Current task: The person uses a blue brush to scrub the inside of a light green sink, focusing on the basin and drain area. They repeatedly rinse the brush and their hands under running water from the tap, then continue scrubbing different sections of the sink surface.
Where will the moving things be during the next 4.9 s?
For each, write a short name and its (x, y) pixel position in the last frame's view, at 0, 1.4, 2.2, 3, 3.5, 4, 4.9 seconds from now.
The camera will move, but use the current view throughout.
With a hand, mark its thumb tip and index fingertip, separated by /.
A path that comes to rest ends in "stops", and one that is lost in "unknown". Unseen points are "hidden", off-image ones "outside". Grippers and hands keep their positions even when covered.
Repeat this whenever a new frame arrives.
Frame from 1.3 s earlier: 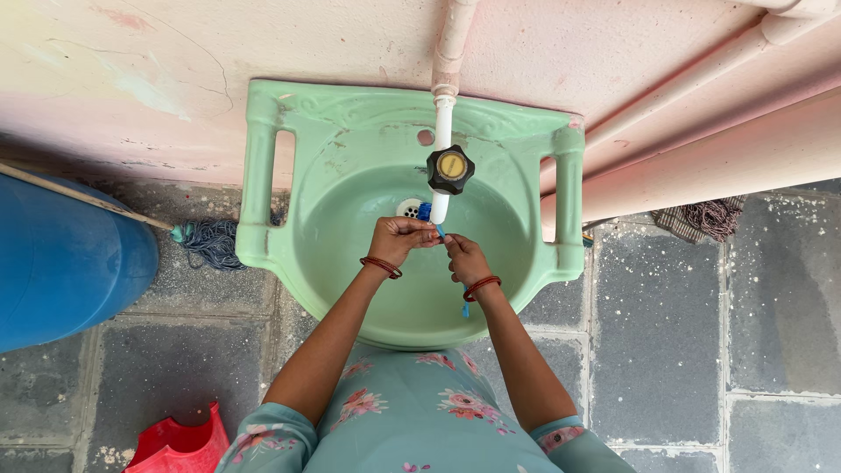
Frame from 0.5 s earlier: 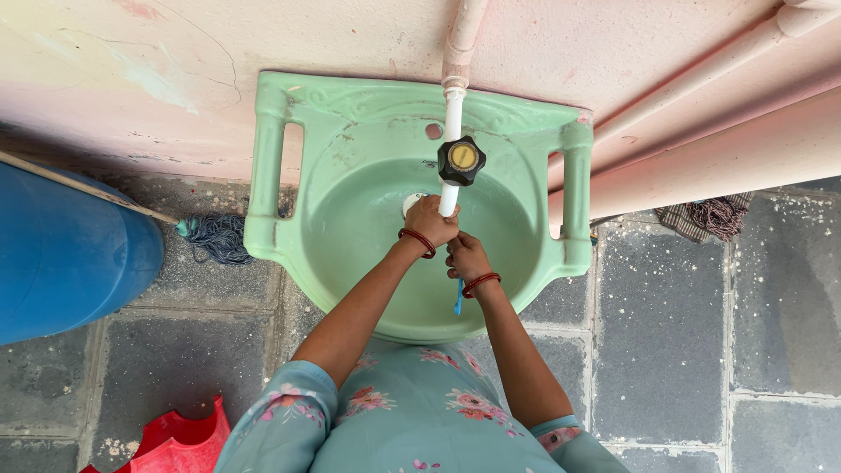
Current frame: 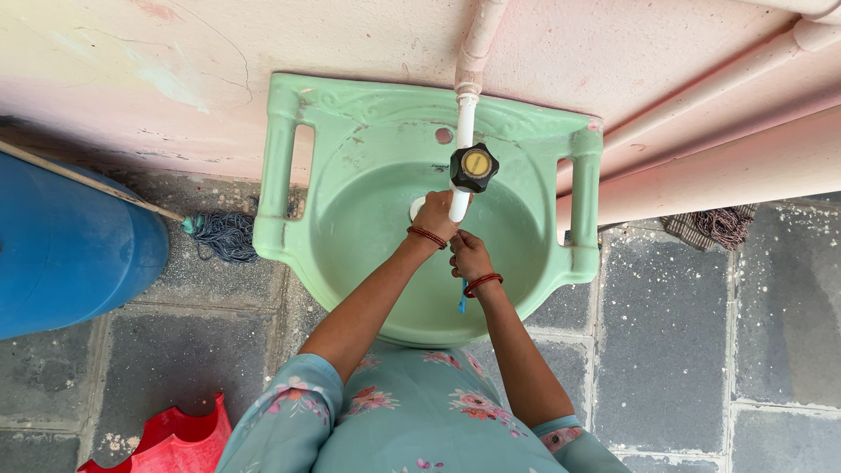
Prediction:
left hand: (472, 194)/(462, 205) (515, 177)/(518, 148) (466, 209)/(462, 223) (449, 216)/(458, 213) (477, 220)/(476, 220) (464, 231)/(454, 233) (481, 212)/(470, 221)
right hand: (453, 234)/(449, 245) (458, 237)/(447, 243) (449, 251)/(453, 245) (453, 242)/(459, 237) stops

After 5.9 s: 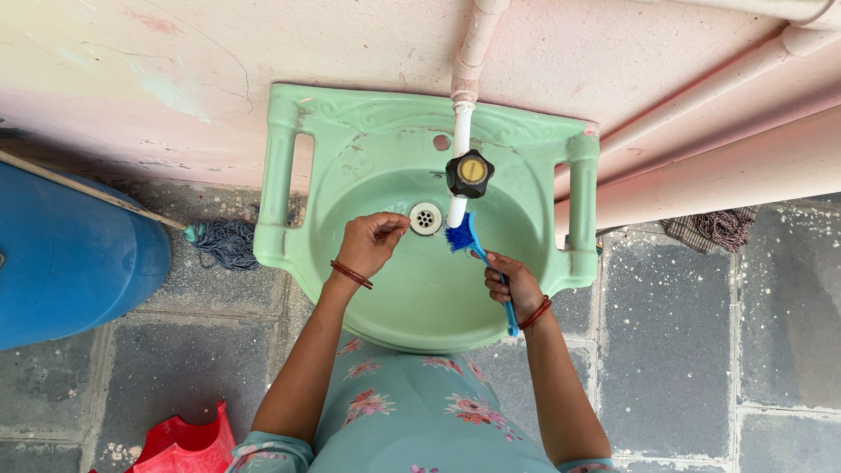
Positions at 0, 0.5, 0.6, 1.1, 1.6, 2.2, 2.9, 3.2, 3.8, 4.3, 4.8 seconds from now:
blue scrub brush: (489, 264) (471, 263) (476, 269) (487, 278) (463, 257) (443, 228) (414, 229) (420, 229) (398, 230) (381, 232) (371, 237)
left hand: (401, 230)/(408, 222) (390, 235)/(399, 224) (388, 236)/(397, 224) (388, 237)/(396, 225) (419, 229)/(424, 221) (434, 229)/(443, 217) (420, 227)/(421, 221) (426, 232)/(428, 221) (421, 233)/(416, 221) (382, 222)/(383, 217) (370, 227)/(372, 219)
right hand: (491, 256)/(475, 255) (475, 249)/(456, 247) (481, 259)/(461, 255) (491, 267)/(470, 267) (463, 252)/(454, 250) (454, 217)/(443, 226) (422, 210)/(415, 208) (430, 229)/(428, 228) (442, 205)/(439, 211) (459, 172)/(436, 162) (446, 177)/(425, 168)

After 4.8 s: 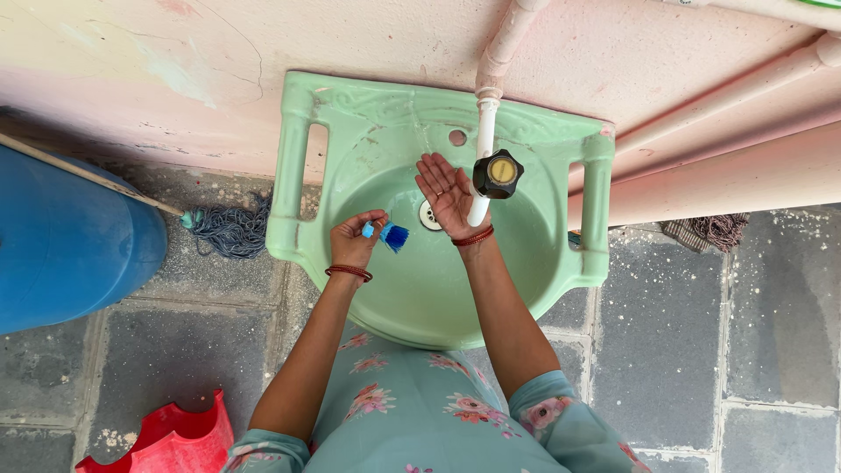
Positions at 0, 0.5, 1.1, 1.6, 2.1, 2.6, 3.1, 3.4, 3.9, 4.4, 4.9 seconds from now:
blue scrub brush: (381, 233) (371, 232) (408, 232) (456, 232) (408, 253) (437, 243) (452, 247) (422, 244) (419, 232) (414, 236) (396, 236)
left hand: (381, 222)/(383, 214) (371, 222)/(374, 213) (408, 226)/(410, 219) (462, 229)/(462, 220) (415, 241)/(411, 236) (444, 224)/(449, 219) (459, 237)/(467, 232) (422, 227)/(426, 223) (422, 221)/(428, 219) (415, 222)/(424, 219) (410, 230)/(420, 224)
right hand: (460, 173)/(439, 164) (447, 171)/(423, 162) (429, 215)/(431, 217) (500, 112)/(488, 112) (442, 208)/(443, 217) (473, 180)/(471, 186) (549, 158)/(536, 162) (436, 208)/(440, 217) (541, 144)/(559, 150) (535, 164)/(518, 167) (419, 216)/(432, 222)

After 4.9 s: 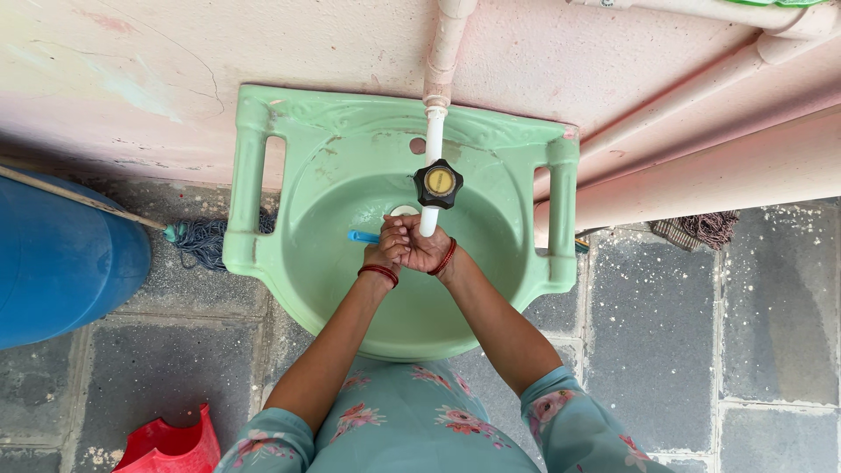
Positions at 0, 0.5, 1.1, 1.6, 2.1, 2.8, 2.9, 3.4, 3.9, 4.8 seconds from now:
blue scrub brush: (374, 239) (431, 244) (391, 266) (345, 252) (324, 253) (338, 257) (340, 257) (325, 259) (299, 266) (245, 260)
left hand: (389, 233)/(398, 227) (444, 227)/(448, 226) (412, 257)/(423, 247) (348, 228)/(354, 226) (318, 234)/(329, 225) (332, 251)/(343, 232) (332, 251)/(343, 232) (321, 252)/(329, 236) (295, 260)/(302, 244) (245, 252)/(249, 235)
right hand: (389, 219)/(402, 225) (508, 152)/(525, 162) (464, 164)/(452, 171) (402, 209)/(414, 217) (383, 146)/(360, 154) (430, 129)/(404, 123) (427, 123)/(402, 122) (415, 229)/(415, 222) (381, 197)/(367, 209) (400, 220)/(399, 227)

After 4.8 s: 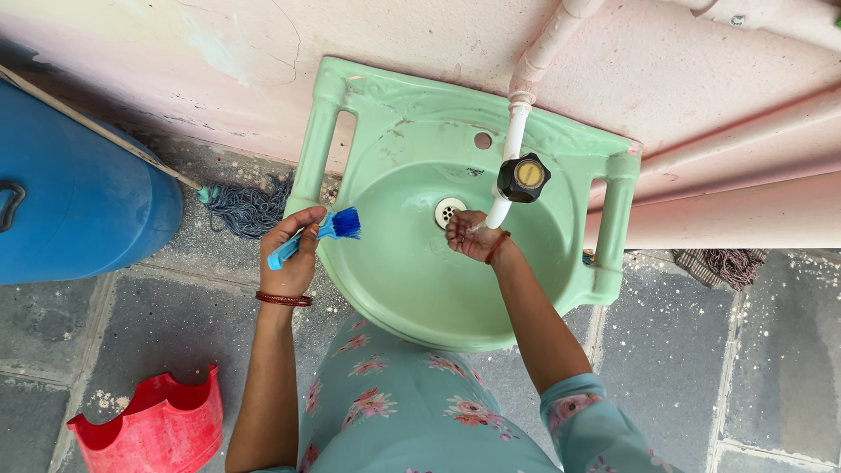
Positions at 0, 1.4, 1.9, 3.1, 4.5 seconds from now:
blue scrub brush: (314, 234) (282, 199) (295, 209) (331, 214) (356, 222)
left hand: (315, 226)/(321, 210) (283, 192)/(286, 177) (294, 201)/(297, 186) (333, 206)/(340, 191) (357, 219)/(363, 201)
right hand: (452, 217)/(451, 224) (480, 224)/(485, 228) (395, 96)/(380, 98) (469, 197)/(472, 202) (492, 156)/(472, 145)

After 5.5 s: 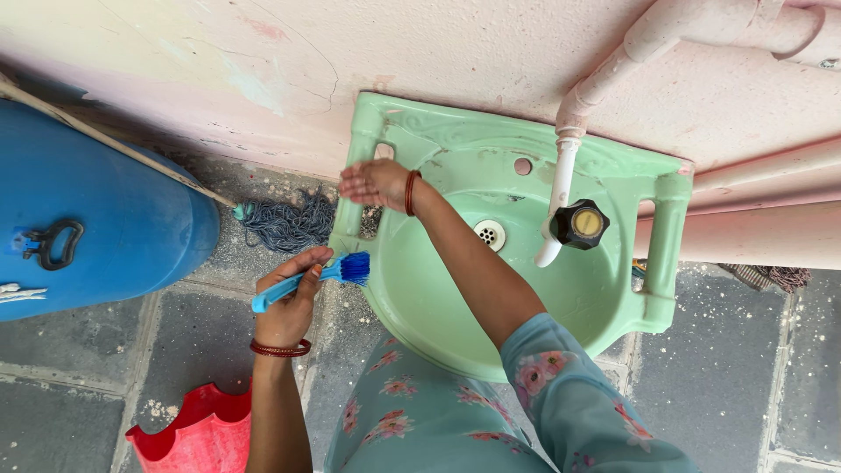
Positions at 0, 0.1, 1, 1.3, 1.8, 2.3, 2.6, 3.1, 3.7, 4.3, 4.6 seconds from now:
blue scrub brush: (313, 276) (301, 275) (301, 270) (288, 275) (367, 256) (440, 247) (437, 244) (479, 254) (495, 277) (482, 255) (493, 265)
left hand: (317, 267)/(322, 250) (306, 267)/(312, 247) (305, 262)/(308, 241) (291, 267)/(292, 248) (373, 249)/(374, 235) (449, 245)/(447, 244) (458, 246)/(453, 243) (481, 247)/(480, 239) (504, 260)/(501, 256) (494, 240)/(495, 244) (505, 250)/(501, 244)
right hand: (357, 167)/(344, 178) (356, 207)/(346, 219) (403, 155)/(395, 164) (368, 215)/(355, 224) (543, 217)/(541, 230) (398, 185)/(388, 197) (385, 142)/(378, 130) (526, 235)/(532, 245) (501, 216)/(475, 216) (489, 164)/(455, 164) (492, 196)/(464, 206)

